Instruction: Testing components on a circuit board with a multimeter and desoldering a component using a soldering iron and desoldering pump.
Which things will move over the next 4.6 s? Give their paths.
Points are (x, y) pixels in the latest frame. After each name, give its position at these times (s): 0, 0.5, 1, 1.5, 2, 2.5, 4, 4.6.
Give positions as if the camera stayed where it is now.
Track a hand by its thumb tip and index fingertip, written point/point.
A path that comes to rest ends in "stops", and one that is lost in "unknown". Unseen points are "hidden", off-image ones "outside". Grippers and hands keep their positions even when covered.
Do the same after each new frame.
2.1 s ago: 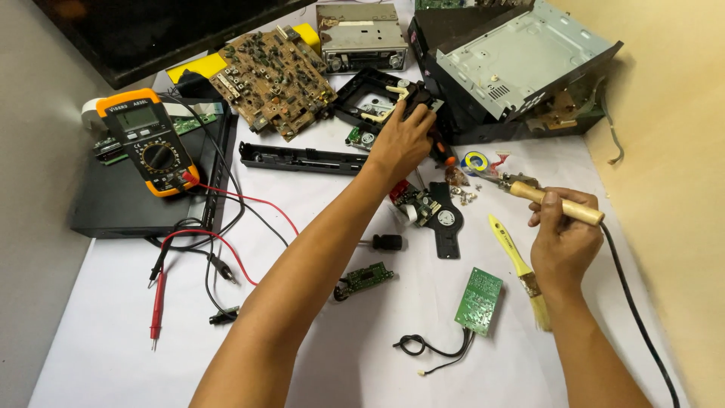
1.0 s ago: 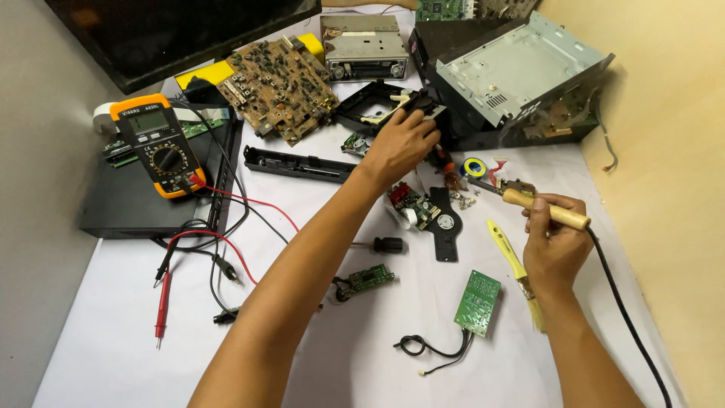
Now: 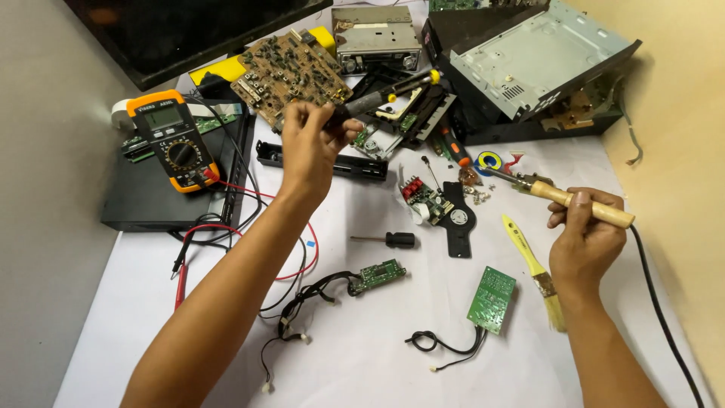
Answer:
wooden-handled soldering iron: (555, 195) (532, 210) (536, 220) (541, 218) (526, 220) (519, 225) (493, 264) (496, 265)
black and yellow desoldering pump: (383, 96) (327, 183) (337, 206) (292, 191) (296, 182) (308, 187) (325, 218) (334, 220)
left hand: (325, 109)/(316, 119) (337, 223)/(344, 195) (335, 192)/(356, 204) (254, 119)/(286, 199) (291, 153)/(299, 176) (293, 147)/(313, 174) (355, 242)/(335, 224) (362, 248)/(346, 228)
right hand: (585, 192)/(574, 197) (572, 202)/(550, 210) (578, 212)/(550, 217) (583, 211)/(553, 215) (566, 210)/(539, 217) (556, 215)/(533, 222) (502, 254)/(503, 254) (506, 255)/(508, 255)

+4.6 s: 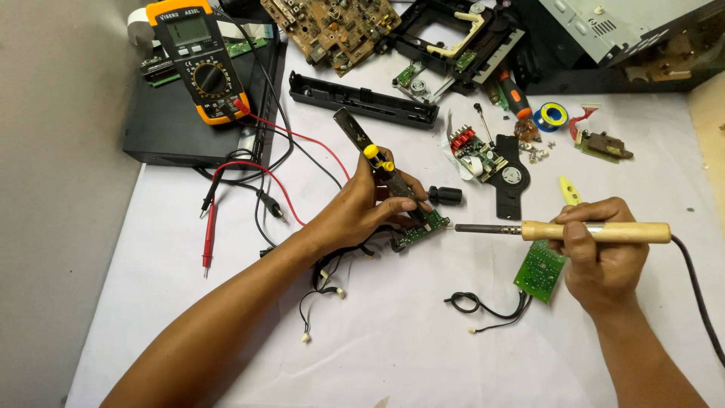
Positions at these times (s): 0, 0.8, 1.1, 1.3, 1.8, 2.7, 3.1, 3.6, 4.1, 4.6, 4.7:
black and yellow desoldering pump: (382, 168) (383, 161) (392, 164) stops
left hand: (411, 200)/(394, 178) (401, 166)/(397, 164) (410, 174)/(414, 157) (410, 174)/(416, 156) (414, 177)/(420, 158) (412, 175)/(419, 156) stops
right hand: (573, 221)/(571, 221) (590, 214)/(584, 215) (591, 213)/(587, 215) (580, 220)/(578, 219) (565, 223)/(567, 222) (563, 222)/(565, 221) (564, 220)/(565, 223) (563, 221)/(564, 225) (563, 222)/(564, 224) (566, 217)/(565, 220) (581, 209)/(574, 215)

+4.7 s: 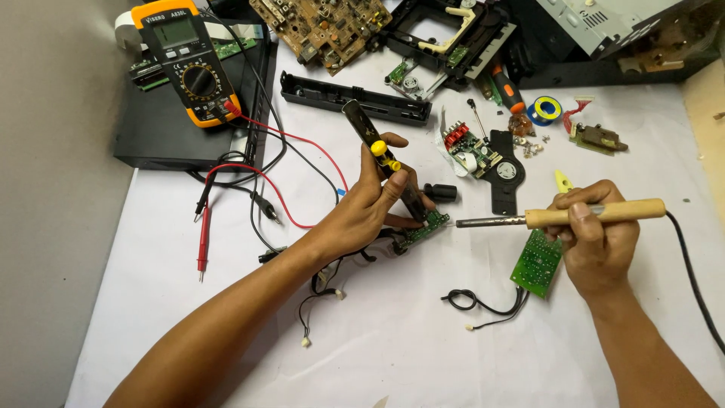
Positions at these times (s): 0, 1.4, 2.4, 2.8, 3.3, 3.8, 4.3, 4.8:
left hand: (406, 169)/(408, 150) (404, 169)/(410, 149) (403, 168)/(409, 152) (408, 163)/(398, 166) (397, 161)/(392, 157) (391, 159)/(396, 164) stops
right hand: (576, 203)/(570, 209) (562, 206)/(558, 210) stops

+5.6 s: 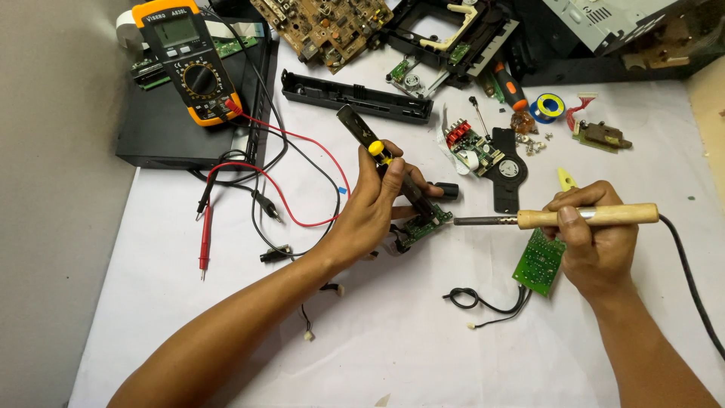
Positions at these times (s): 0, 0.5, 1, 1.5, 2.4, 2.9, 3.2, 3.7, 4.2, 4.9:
wooden-handled soldering iron: (551, 218) (550, 217) (551, 217) (585, 207) (574, 206) (570, 207) (568, 208) (563, 210) (572, 206) (554, 214)
black and yellow desoldering pump: (386, 162) (387, 163) (388, 163) (367, 153) (357, 150) (285, 128) (329, 139) (380, 159) (383, 154) (393, 151)
left hand: (398, 160)/(403, 164) (401, 160)/(403, 168) (400, 159)/(400, 168) (367, 138)/(370, 151) (338, 108)/(371, 141) (222, 41)/(277, 147) (320, 118)/(328, 145) (379, 141)/(384, 151) (403, 162)/(387, 143) (415, 166)/(404, 146)
right hand: (565, 205)/(562, 210) (564, 204)/(563, 209) (565, 204)/(563, 208) (614, 196)/(604, 200) (601, 194)/(587, 200) (597, 195)/(585, 200) (595, 197)/(580, 200) (588, 199)/(575, 201) (600, 197)/(589, 199) (572, 200)/(565, 205)

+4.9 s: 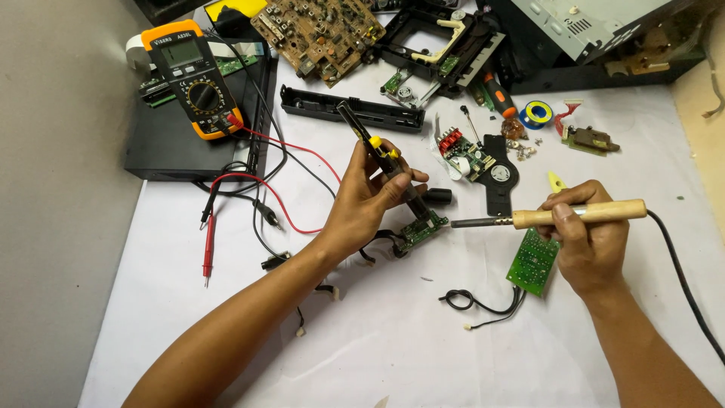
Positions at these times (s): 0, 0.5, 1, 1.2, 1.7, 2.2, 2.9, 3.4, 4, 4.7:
left hand: (405, 173)/(396, 154) (412, 178)/(399, 161) (401, 162)/(394, 163) (395, 156)/(389, 162) (396, 157)/(393, 164) (400, 157)/(393, 166) (401, 159)/(394, 166) (401, 159)/(394, 165) (395, 156)/(390, 163) (395, 155)/(390, 163)

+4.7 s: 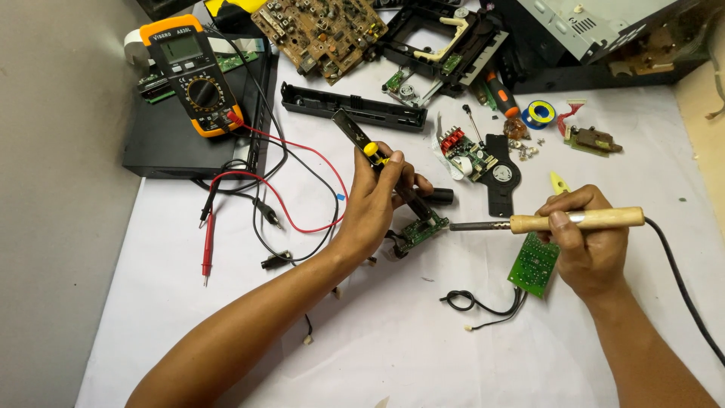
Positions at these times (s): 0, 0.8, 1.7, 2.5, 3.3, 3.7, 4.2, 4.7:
wooden-handled soldering iron: (542, 222) (541, 230) (543, 222) (586, 205) (606, 158) (601, 160) (603, 160) (575, 213)
black and yellow desoldering pump: (383, 164) (382, 164) (379, 164) (377, 159) (410, 208) (410, 209) (400, 193) (360, 133)
narrow green circuit board with black wire harness: (424, 230) (424, 230) (424, 230) (424, 230) (425, 230) (426, 228) (416, 216) (411, 219)
left hand: (398, 154)/(393, 162) (396, 153)/(390, 164) (393, 152)/(388, 159) (389, 146)/(383, 154) (420, 258)/(402, 215) (398, 244)/(404, 210) (409, 235)/(393, 197) (361, 119)/(414, 125)
right hand: (555, 212)/(553, 215) (552, 225)/(552, 223) (557, 212)/(553, 214) (615, 194)/(602, 199) (617, 154)/(622, 154) (612, 155)/(616, 156) (615, 156)/(620, 156) (600, 202)/(590, 206)

